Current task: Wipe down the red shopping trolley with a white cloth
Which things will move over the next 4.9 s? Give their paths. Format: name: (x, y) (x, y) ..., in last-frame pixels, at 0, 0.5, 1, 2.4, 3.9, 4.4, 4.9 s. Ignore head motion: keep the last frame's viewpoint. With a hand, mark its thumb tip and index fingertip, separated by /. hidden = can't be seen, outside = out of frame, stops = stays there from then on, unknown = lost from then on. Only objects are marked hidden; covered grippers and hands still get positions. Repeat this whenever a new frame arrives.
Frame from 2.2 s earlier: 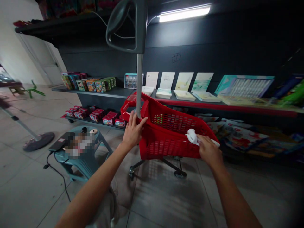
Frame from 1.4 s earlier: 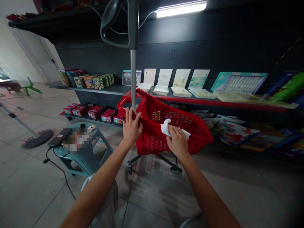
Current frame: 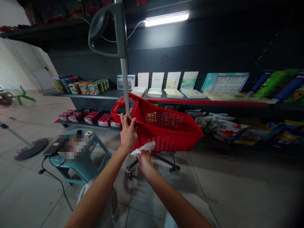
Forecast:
red shopping trolley: (158, 127) (156, 126) (155, 129) (150, 130) hidden hidden (151, 141)
white cloth: (144, 148) (141, 144) (165, 142) (191, 141) (182, 149) (179, 150) (177, 149)
left hand: (135, 128)/(136, 119) (133, 127)/(135, 119) (133, 126)/(133, 117) (156, 141)/(140, 131) unknown
right hand: (138, 150)/(140, 150) (142, 143)/(144, 141) (176, 143)/(176, 140) (194, 149)/(188, 143) (193, 159)/(183, 149) (192, 158)/(183, 149) (188, 157)/(180, 148)

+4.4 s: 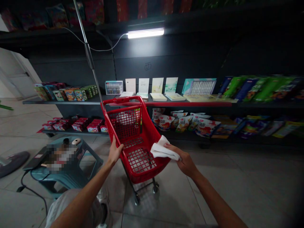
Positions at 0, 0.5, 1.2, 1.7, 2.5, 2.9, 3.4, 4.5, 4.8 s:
red shopping trolley: hidden (138, 143) (141, 144) (140, 146) (139, 146) (140, 145) (142, 144) (142, 140) (146, 138)
white cloth: (163, 149) (160, 148) (158, 140) (157, 132) (156, 137) (154, 154) (157, 144) (169, 125) (170, 127)
right hand: (174, 155)/(166, 148) (170, 154)/(163, 147) (168, 148)/(160, 140) (166, 139)/(159, 132) (165, 145)/(158, 137) (162, 163)/(155, 156) (164, 151)/(157, 144) (169, 132)/(164, 126) (173, 135)/(167, 128)

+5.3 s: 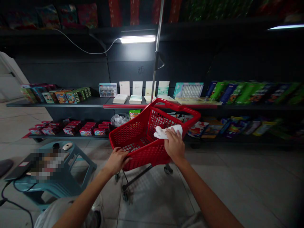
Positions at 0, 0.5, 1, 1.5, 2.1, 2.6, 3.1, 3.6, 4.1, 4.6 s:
red shopping trolley: (150, 138) (155, 136) (157, 134) (153, 134) (156, 133) (154, 132) (154, 132) (157, 132) stops
white cloth: (168, 132) (130, 144) (137, 139) (173, 130) (154, 131) (123, 132) (126, 139) (157, 142) (143, 142) (130, 143)
left hand: (130, 158)/(128, 159) (123, 154)/(126, 142) (122, 148)/(122, 137) (120, 143)/(120, 132) (120, 141)/(115, 128) (116, 141)/(114, 128) (118, 137)/(113, 128) (121, 137)/(117, 127) (125, 138)/(120, 129) (121, 139)/(116, 129)
right hand: (167, 138)/(164, 132) (129, 150)/(124, 142) (139, 144)/(135, 137) (177, 142)/(174, 129) (150, 142)/(153, 132) (124, 143)/(121, 134) (132, 146)/(126, 139) (161, 154)/(157, 142) unknown

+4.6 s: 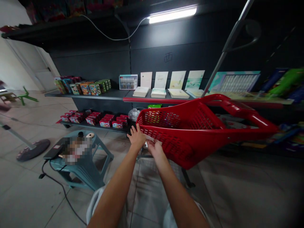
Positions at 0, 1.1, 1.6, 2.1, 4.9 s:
red shopping trolley: (190, 132) (181, 129) (182, 129) (176, 130) (167, 138)
white cloth: (152, 140) (190, 150) (164, 143) (238, 145) (189, 167)
left hand: (143, 135)/(137, 124) (141, 133)/(134, 122) (139, 133)/(133, 122) (141, 132)/(132, 121) (164, 158)/(166, 152)
right hand: (153, 134)/(152, 132) (184, 145)/(186, 147) (166, 142)/(166, 141) (242, 144)/(235, 143) (197, 160)/(188, 155)

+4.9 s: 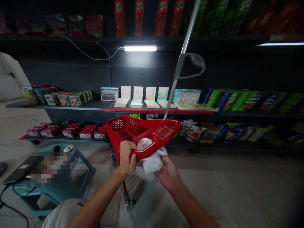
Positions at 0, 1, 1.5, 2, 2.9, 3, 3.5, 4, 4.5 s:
red shopping trolley: (137, 141) (138, 143) (137, 143) (138, 143) (131, 145) (129, 145) (129, 143) (134, 140) (134, 139)
white cloth: (154, 161) (182, 127) (186, 119) (179, 124) (164, 135) (159, 136) (139, 139) (115, 114) (130, 135)
left hand: (134, 155)/(137, 151) (111, 151)/(116, 154) (101, 142)/(106, 147) (98, 135)/(104, 140) (128, 148)/(133, 147) (122, 146)/(127, 146) (104, 135)/(108, 138) (128, 144)/(130, 140) (120, 140)/(120, 137)
right hand: (159, 155)/(154, 152) (186, 136)/(185, 131) (187, 125)/(186, 127) unknown

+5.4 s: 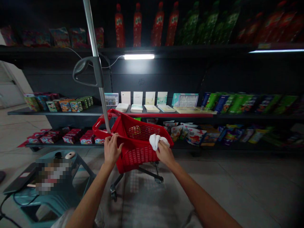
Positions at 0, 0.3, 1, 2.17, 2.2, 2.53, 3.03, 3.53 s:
white cloth: (158, 141) (131, 138) (168, 145) (146, 144) (149, 144) (167, 148) (177, 145) (165, 157)
left hand: (122, 143)/(120, 135) (119, 144)/(121, 134) (118, 145)/(121, 133) (117, 146)/(120, 133) (117, 146)/(120, 133) (118, 145)/(121, 133) (121, 146)/(125, 135) (124, 147)/(125, 135)
right hand: (158, 148)/(154, 142) (131, 145)/(129, 139) (175, 150)/(169, 146) (154, 149)/(147, 146) (157, 149)/(150, 147) (174, 153)/(168, 151) (173, 153)/(174, 150) (158, 156)/(162, 156)

